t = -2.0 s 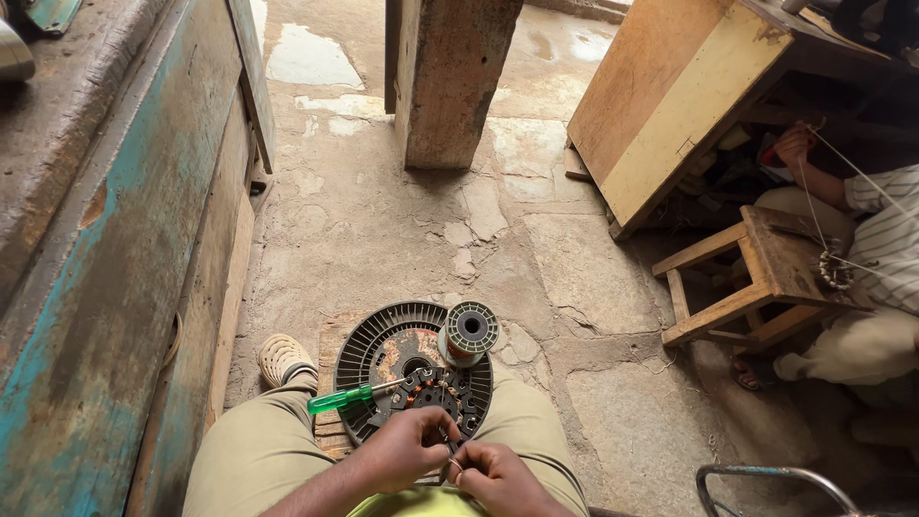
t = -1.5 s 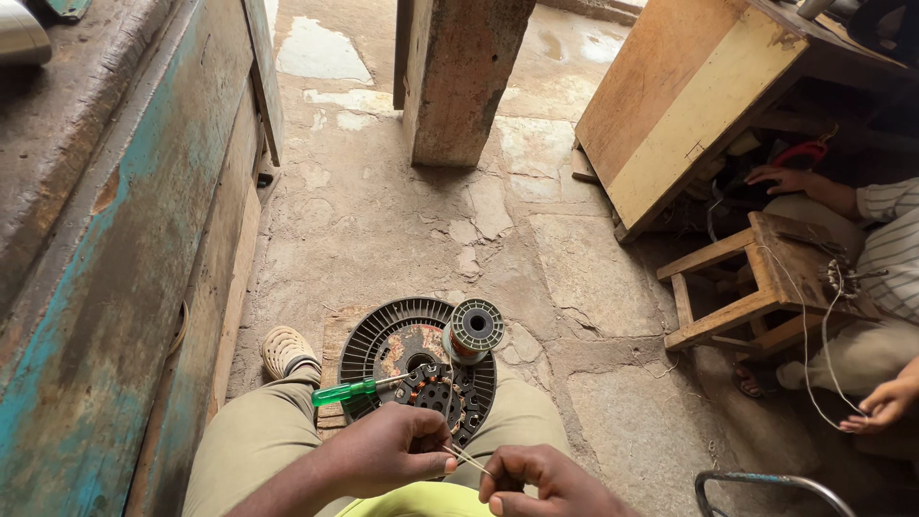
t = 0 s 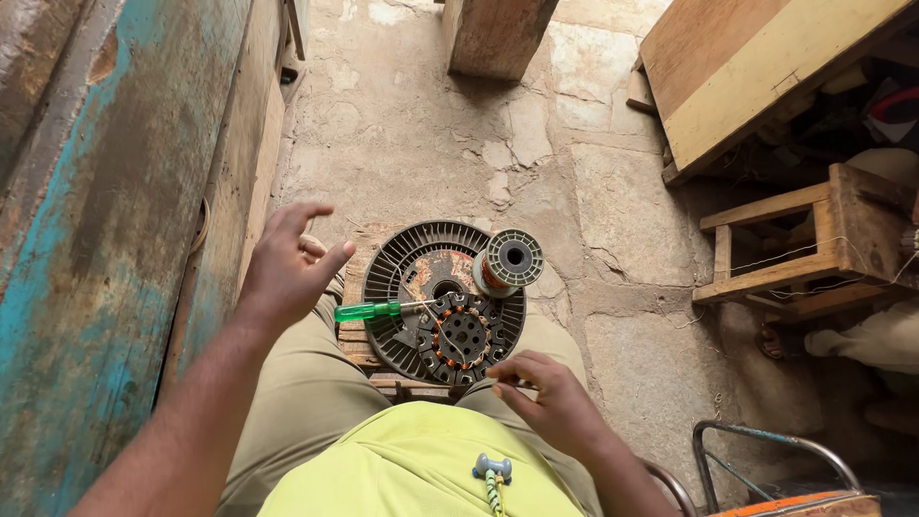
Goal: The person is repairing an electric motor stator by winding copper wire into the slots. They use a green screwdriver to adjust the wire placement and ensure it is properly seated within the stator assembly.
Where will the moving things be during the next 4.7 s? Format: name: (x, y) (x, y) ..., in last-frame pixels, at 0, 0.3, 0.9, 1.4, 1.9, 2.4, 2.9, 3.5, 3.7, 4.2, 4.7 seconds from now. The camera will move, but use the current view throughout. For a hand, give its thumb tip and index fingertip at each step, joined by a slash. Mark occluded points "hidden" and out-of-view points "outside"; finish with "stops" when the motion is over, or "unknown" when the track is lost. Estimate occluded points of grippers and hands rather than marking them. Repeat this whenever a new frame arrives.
thin pale winding thread: (457, 349) (453, 341) (450, 343) (445, 338) (446, 344) (506, 382) (495, 368) (477, 344) (480, 347) (476, 333) (479, 345)
left hand: (352, 248)/(327, 210) (315, 291)/(298, 273) (320, 310)/(308, 297) (318, 310)/(308, 298) (322, 309)/(311, 298) stops
right hand: (498, 391)/(494, 376) (475, 375)/(474, 361) (475, 368)/(471, 356) (475, 362)/(473, 358) (477, 391)/(489, 389) (532, 399)/(541, 392) (469, 337)/(474, 323) (517, 365)/(516, 354) (486, 368)/(482, 355) (478, 345)/(477, 331) (479, 365)/(489, 362)

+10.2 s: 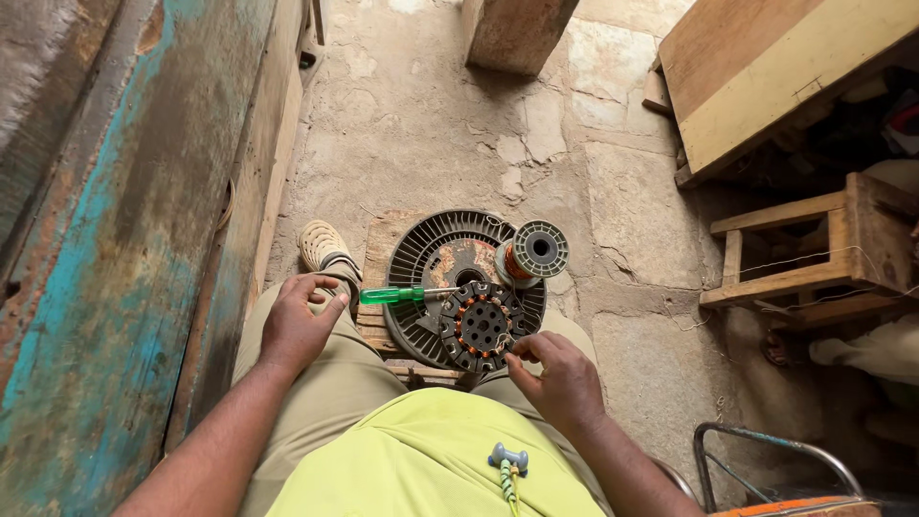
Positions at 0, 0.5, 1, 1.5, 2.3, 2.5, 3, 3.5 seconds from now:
thin pale winding thread: (504, 343) (502, 342) (504, 348) (506, 353) (506, 365) (504, 366) (538, 403) (519, 293)
left hand: (345, 300)/(335, 288) (343, 299)/(335, 289) (341, 298)/(333, 288) (369, 290)/(361, 271) (491, 373)/(497, 352) (497, 374)/(497, 356) (502, 371)/(504, 357) (493, 197)/(494, 184)
right hand: (510, 359)/(519, 353) (497, 355)/(511, 358) (497, 368)/(514, 357) (502, 369)/(516, 358) (510, 374)/(518, 368) (511, 377)/(517, 367) (577, 468)/(580, 460) (757, 441)/(759, 398)

